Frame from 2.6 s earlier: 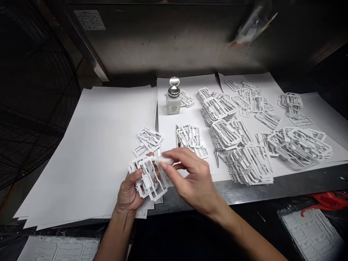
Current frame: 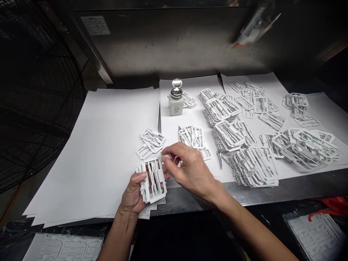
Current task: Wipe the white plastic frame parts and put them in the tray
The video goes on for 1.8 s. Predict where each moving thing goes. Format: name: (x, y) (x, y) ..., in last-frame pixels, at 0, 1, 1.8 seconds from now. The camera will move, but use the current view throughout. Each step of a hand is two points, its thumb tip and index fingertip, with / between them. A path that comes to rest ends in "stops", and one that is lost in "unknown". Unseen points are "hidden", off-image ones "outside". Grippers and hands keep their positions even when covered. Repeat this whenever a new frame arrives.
stack of white plastic frames: (151, 181) (147, 171) (141, 174)
single white plastic frame: (156, 180) (151, 169) (157, 166)
small white wipe: (162, 157) (151, 190) hidden
left hand: (148, 171)/(157, 156) (143, 164)/(152, 156) (146, 164)/(148, 153)
right hand: (164, 159)/(159, 157) (156, 189)/(148, 187) (167, 183)/(169, 191)

